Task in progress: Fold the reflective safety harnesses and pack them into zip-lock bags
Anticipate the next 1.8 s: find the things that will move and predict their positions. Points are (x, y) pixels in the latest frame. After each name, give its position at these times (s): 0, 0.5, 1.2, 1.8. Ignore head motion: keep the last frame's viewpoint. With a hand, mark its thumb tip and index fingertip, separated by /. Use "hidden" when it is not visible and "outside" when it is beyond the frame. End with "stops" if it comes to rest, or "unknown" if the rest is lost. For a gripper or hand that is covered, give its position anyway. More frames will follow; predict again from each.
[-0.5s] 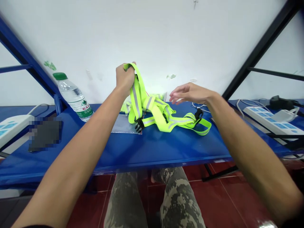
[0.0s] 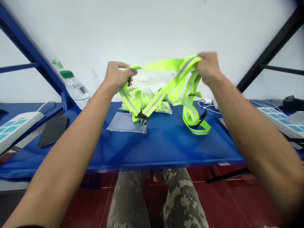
neon yellow reflective safety harness with black buckles: (171, 90) (175, 98) (166, 106) (165, 100)
left hand: (140, 72)/(135, 72) (131, 86)/(126, 81) (153, 92)/(156, 87) (150, 73)/(153, 64)
right hand: (185, 64)/(181, 64) (188, 74)/(192, 78) (191, 84)/(192, 76) (179, 90)/(180, 87)

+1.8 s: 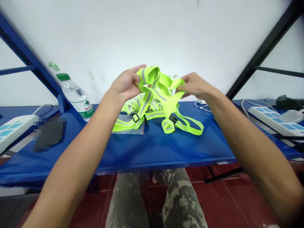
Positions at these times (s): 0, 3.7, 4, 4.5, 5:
neon yellow reflective safety harness with black buckles: (161, 101) (164, 114) (163, 119) (160, 108) (155, 110)
left hand: (146, 76)/(149, 67) (148, 96)/(147, 96) (155, 114)/(149, 92) (137, 81)/(140, 79) (145, 80)/(144, 83)
right hand: (175, 91)/(176, 89) (173, 105)/(170, 97) (175, 130)/(173, 123) (183, 74)/(186, 79) (170, 85)/(174, 84)

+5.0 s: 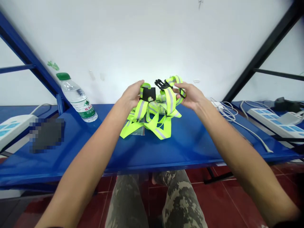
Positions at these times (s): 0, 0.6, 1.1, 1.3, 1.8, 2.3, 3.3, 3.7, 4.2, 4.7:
neon yellow reflective safety harness with black buckles: (156, 111) (159, 117) (158, 118) (156, 119) (158, 119) (156, 119) (157, 120) (156, 117) (158, 122) (155, 115)
left hand: (146, 81)/(145, 83) (161, 105)/(159, 99) (158, 101)/(155, 104) (157, 99)/(154, 102) (160, 115)/(161, 98) (153, 102)/(148, 90) (150, 97)/(148, 87) (139, 96)/(138, 89) (136, 108)/(142, 108) (161, 71)/(158, 81)
right hand: (172, 86)/(176, 84) (169, 105)/(168, 93) (168, 100)/(173, 87) (160, 115)/(155, 99) (169, 97)/(169, 98) (169, 105)/(170, 106) (169, 113)/(169, 112) (187, 113)/(191, 113) (196, 127)/(202, 123) (177, 110)/(174, 107)

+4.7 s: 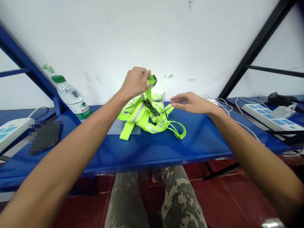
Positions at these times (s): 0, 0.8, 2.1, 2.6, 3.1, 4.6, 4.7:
neon yellow reflective safety harness with black buckles: (150, 114) (155, 109) (156, 112) (170, 89) (166, 111) (163, 105) (162, 107)
left hand: (153, 72)/(152, 81) (139, 72)/(131, 67) (157, 85)/(159, 79) (131, 80)/(128, 77) unknown
right hand: (170, 109)/(168, 106) (164, 103)/(163, 100) (177, 93)/(176, 90) (222, 65)/(227, 54) (197, 86)/(198, 84) (160, 98)/(159, 99) (163, 104)/(162, 103)

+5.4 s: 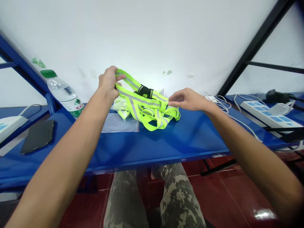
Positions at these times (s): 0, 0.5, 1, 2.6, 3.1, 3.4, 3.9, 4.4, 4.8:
neon yellow reflective safety harness with black buckles: (150, 106) (148, 108) (151, 99) (163, 108) (167, 114) (171, 115) (170, 76) (163, 113) (165, 115)
left hand: (118, 66)/(115, 69) (123, 62)/(120, 68) (112, 68)/(109, 73) (121, 80)/(118, 82) (133, 90)/(135, 92) (139, 105)/(136, 103) (133, 56)/(128, 63) (136, 128)/(140, 122) (172, 133)/(170, 128)
right hand: (167, 106)/(168, 105) (158, 110)/(166, 112) (188, 81)/(186, 77) (191, 100)/(190, 99) (198, 101)/(197, 104) (200, 107)/(198, 107) (203, 65)/(207, 70) (197, 122)/(190, 120) (176, 131)/(171, 125)

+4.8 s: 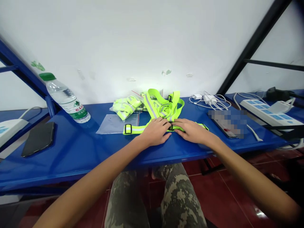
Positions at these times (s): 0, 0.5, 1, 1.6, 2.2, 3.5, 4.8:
left hand: (171, 134)/(170, 128) (172, 133)/(171, 128) (182, 131)/(174, 130) (176, 129)/(165, 122) (169, 118)/(158, 129) (157, 121)/(152, 119) (169, 119)/(165, 113)
right hand: (176, 131)/(170, 125) (191, 137)/(187, 123) (192, 124)/(185, 116) (170, 131)/(167, 113) (169, 131)/(167, 119) (164, 133)/(159, 125) (164, 133)/(161, 130)

